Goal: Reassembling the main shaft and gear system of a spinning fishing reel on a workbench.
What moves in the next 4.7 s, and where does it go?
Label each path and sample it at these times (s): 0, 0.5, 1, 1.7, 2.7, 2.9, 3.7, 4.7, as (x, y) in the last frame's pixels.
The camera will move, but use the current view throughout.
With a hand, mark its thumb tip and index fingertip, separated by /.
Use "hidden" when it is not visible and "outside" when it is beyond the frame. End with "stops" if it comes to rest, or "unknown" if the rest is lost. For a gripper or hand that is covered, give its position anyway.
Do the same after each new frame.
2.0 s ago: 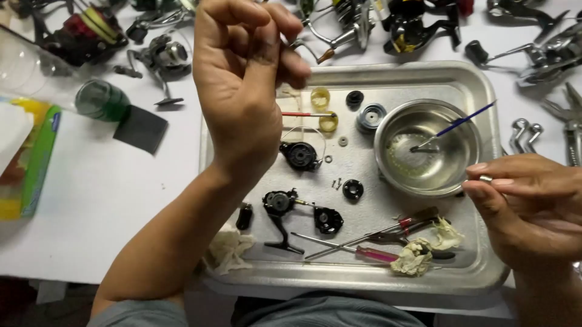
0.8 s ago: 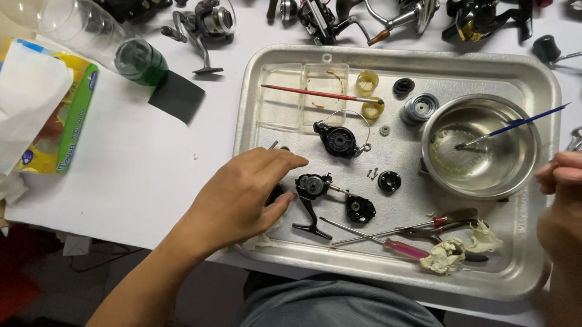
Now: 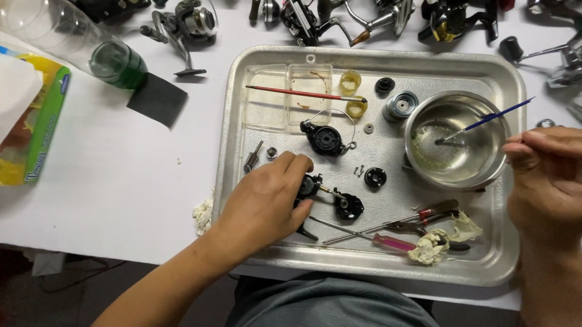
black reel body with main shaft: (307, 188) (306, 173) (345, 165) (340, 177) (359, 181) (359, 180) (363, 184) (365, 185)
left hand: (310, 202)/(303, 175) (313, 190)/(309, 165) (357, 187)/(342, 157) (354, 192)/(336, 163) (341, 155)/(357, 154) (343, 160)/(358, 155) (350, 179)/(363, 163) (352, 182)/(369, 164)
right hand: (508, 141)/(532, 141) (482, 157)/(495, 155) (377, 221)/(379, 204) (392, 210)/(385, 197) (416, 189)/(412, 154) (415, 188)/(412, 155) (419, 178)/(419, 163) (418, 181)/(421, 152)

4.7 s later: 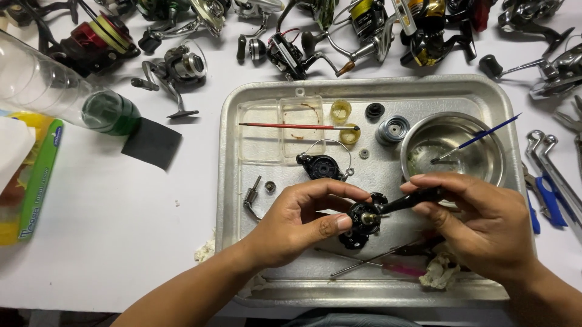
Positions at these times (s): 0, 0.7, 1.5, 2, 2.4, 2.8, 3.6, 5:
black reel body with main shaft: (365, 216) (366, 217) (365, 217) (355, 218) (215, 186) (183, 215) (180, 226) (332, 225)
silver crank handle with black knob: (248, 205) (248, 205) (248, 205) (248, 205) (248, 205) (248, 205) (244, 207) (404, 244)
left hand: (351, 221)/(366, 198) (344, 215)/(362, 199) (342, 206)/(364, 196) (337, 207)/(351, 201) (176, 197)/(194, 175) (152, 230)/(164, 209) (146, 235)/(165, 219) (314, 222)/(316, 211)
right hand: (417, 209)/(417, 180) (415, 209)/(416, 169) (420, 216)/(428, 178) (433, 211)/(441, 162) (453, 186)/(446, 178) (314, 237)/(302, 239) (260, 235)/(237, 215) (390, 258)/(402, 238)

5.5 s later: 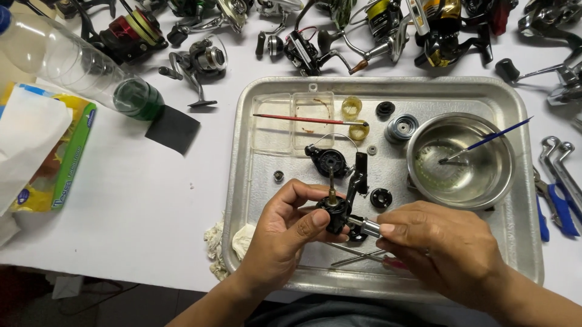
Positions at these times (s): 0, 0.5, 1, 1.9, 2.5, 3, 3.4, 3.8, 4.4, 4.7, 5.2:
black reel body with main shaft: (335, 213) (334, 214) (335, 211) (350, 218) (345, 224) (340, 230) (339, 233) (328, 234) (337, 236) (338, 233) (349, 234)
silver crank handle with black knob: (380, 232) (375, 233) (384, 226) (375, 231) (367, 237) (376, 243) (384, 243) (379, 230) (389, 229) (390, 226) (389, 235)
left hand: (324, 213)/(324, 203) (323, 214)/(319, 204) (331, 227)/(323, 206) (340, 232)/(337, 211) (336, 236)/(330, 217) (362, 249)/(333, 216) (356, 255)/(328, 221) (345, 253)/(318, 223) (357, 258)/(326, 227) (359, 255)/(327, 224) (364, 259)/(340, 224)
right hand: (391, 246)/(387, 232) (388, 251)/(382, 232) (389, 239)/(391, 222) (377, 251)/(380, 232) (389, 253)/(373, 236) (372, 255)/(384, 237) (375, 267)/(377, 237) (382, 235)/(372, 219) (394, 212)/(382, 203) (393, 208)/(383, 202) (386, 214)/(383, 205)

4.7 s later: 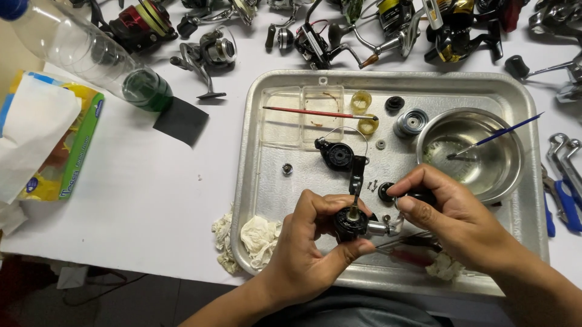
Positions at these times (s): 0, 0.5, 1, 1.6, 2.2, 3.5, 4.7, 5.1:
black reel body with main shaft: (350, 223) (359, 225) (362, 221) (367, 220) (368, 221) (362, 222) stops
silver crank handle with black knob: (398, 219) (398, 227) (398, 211) (405, 201) (411, 202) (420, 219) (412, 241) (408, 247)
left hand: (371, 245)/(339, 214) (374, 249)/(351, 215) (380, 247)/(351, 210) (376, 241)/(355, 214) (377, 240)/(355, 217) (370, 244)/(350, 219) (362, 245)/(350, 223) (362, 245)/(350, 224)
right hand: (402, 201)/(391, 195) (394, 207)/(391, 198) (388, 236)/(397, 208) (395, 229)/(424, 211) (397, 231)/(441, 220) (386, 245)/(442, 252) (381, 251)/(401, 245) (385, 259)/(389, 240)

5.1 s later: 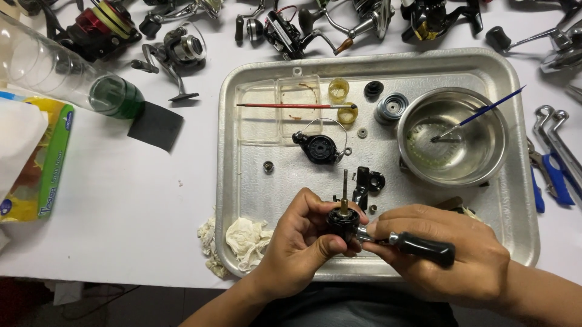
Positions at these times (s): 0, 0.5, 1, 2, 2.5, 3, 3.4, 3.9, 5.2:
black reel body with main shaft: (344, 222) (344, 223) (345, 222) (342, 223) (340, 223) (338, 225) (337, 229) (335, 226) (204, 223)
silver crank handle with black knob: (391, 239) (390, 245) (389, 250) (395, 239) (399, 224) (400, 228) (405, 227) (406, 219) (368, 178)
left hand: (342, 242)/(330, 220) (342, 242)/(330, 220) (342, 242)/(330, 222) (342, 242)/(330, 218) (343, 244)/(326, 220) (342, 245)/(326, 218) (342, 245)/(323, 222) (343, 242)/(322, 217) (199, 242)/(186, 222)
right hand: (368, 253)/(371, 233) (372, 253)/(368, 236) (401, 248)/(370, 237) (368, 255)/(372, 233) (360, 248)/(430, 253) (357, 253)/(430, 259) (362, 252)/(436, 261) (365, 249)/(435, 259) (354, 226)/(369, 207)

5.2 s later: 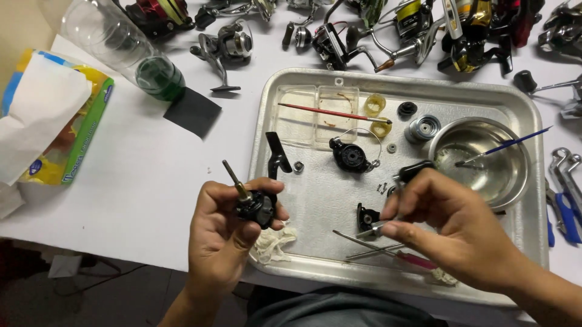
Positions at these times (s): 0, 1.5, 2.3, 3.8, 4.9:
black reel body with main shaft: (257, 208) (381, 207) (396, 212) stops
silver crank handle with black knob: (397, 191) (309, 183) stops
left hand: (254, 224)/(238, 204) (363, 221)/(373, 198) (380, 223)/(382, 203) (380, 225)/(382, 204) (385, 211)/(386, 202)
right hand: (389, 232)/(406, 217) (405, 221)/(407, 204) (405, 216)/(412, 206) (409, 214)/(410, 212) (410, 207)/(404, 168)

